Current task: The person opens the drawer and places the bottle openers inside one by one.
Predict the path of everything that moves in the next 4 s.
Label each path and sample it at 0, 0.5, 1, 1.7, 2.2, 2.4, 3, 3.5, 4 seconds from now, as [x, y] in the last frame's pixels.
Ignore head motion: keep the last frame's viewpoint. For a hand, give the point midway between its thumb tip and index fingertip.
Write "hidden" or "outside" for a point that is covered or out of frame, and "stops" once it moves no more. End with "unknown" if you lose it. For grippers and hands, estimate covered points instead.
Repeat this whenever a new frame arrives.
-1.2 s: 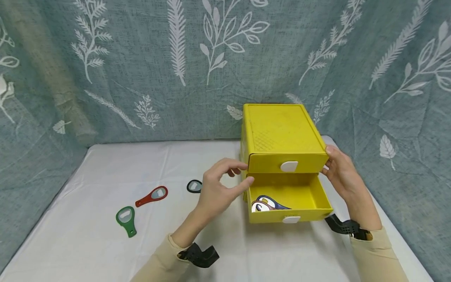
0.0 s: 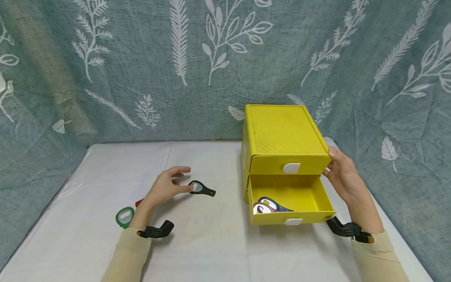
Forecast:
left hand: [185, 177] [185, 182] [185, 184] [187, 185] [188, 186] [188, 185] [189, 186] [190, 185] [189, 181]

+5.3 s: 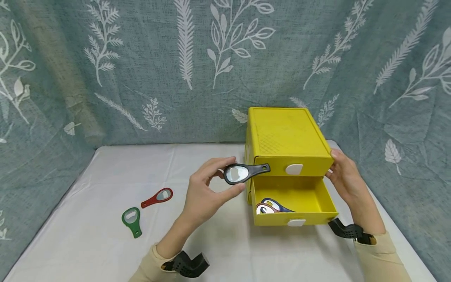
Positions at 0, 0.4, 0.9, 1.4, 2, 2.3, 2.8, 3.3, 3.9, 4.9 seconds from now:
black bottle opener: [244, 172] [267, 180] [280, 184] [276, 200] stops
left hand: [230, 171] [252, 178] [266, 183] [271, 186] [286, 212] [286, 221] [284, 222] [282, 221] [283, 217] [281, 209]

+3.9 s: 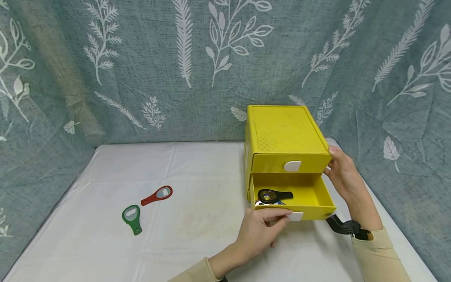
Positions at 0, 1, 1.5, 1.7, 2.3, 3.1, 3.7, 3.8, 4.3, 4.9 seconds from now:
yellow drawer with white handle: [292, 199] [290, 193] [289, 189] [287, 187] [286, 184] stops
left hand: [281, 214] [280, 206] [277, 197] [276, 193] [272, 184] [266, 193] [269, 194] [269, 193] [273, 193] [267, 194]

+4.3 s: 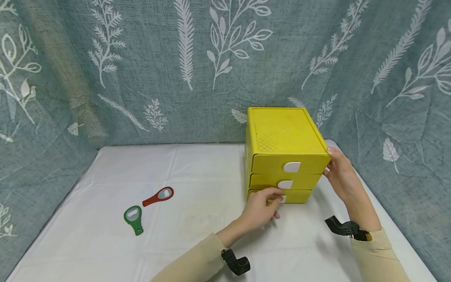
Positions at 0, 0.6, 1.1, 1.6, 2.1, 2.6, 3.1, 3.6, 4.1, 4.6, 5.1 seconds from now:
yellow drawer with white handle: [283, 197] [281, 197] [282, 198] [281, 202] [283, 206] stops
left hand: [273, 194] [268, 195] [268, 198] [269, 205] [271, 214] [272, 217] [272, 218] [247, 222] [179, 191] [147, 192] [144, 194]

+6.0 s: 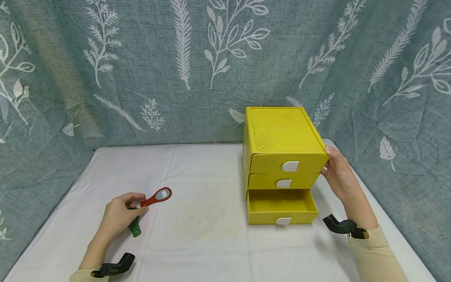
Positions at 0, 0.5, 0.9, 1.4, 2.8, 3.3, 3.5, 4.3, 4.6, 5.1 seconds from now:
red bottle opener: [157, 197] [157, 197] [156, 197] [157, 197] [159, 197] [165, 192] [179, 194] [236, 196] [252, 196] [265, 197]
left hand: [141, 200] [141, 200] [142, 200] [143, 201] [142, 197] [148, 194] [161, 194] [215, 195] [230, 194] [244, 195]

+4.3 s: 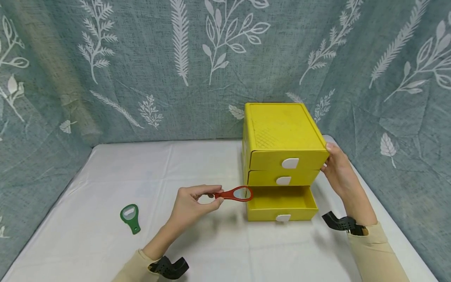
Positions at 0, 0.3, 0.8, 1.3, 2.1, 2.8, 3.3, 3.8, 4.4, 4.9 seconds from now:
red bottle opener: [235, 194] [251, 194] [265, 195] [269, 196] [272, 197] [267, 205] stops
left hand: [214, 193] [229, 192] [243, 193] [249, 193] [254, 192] [178, 196] [122, 201] [120, 204] [124, 209] [130, 211]

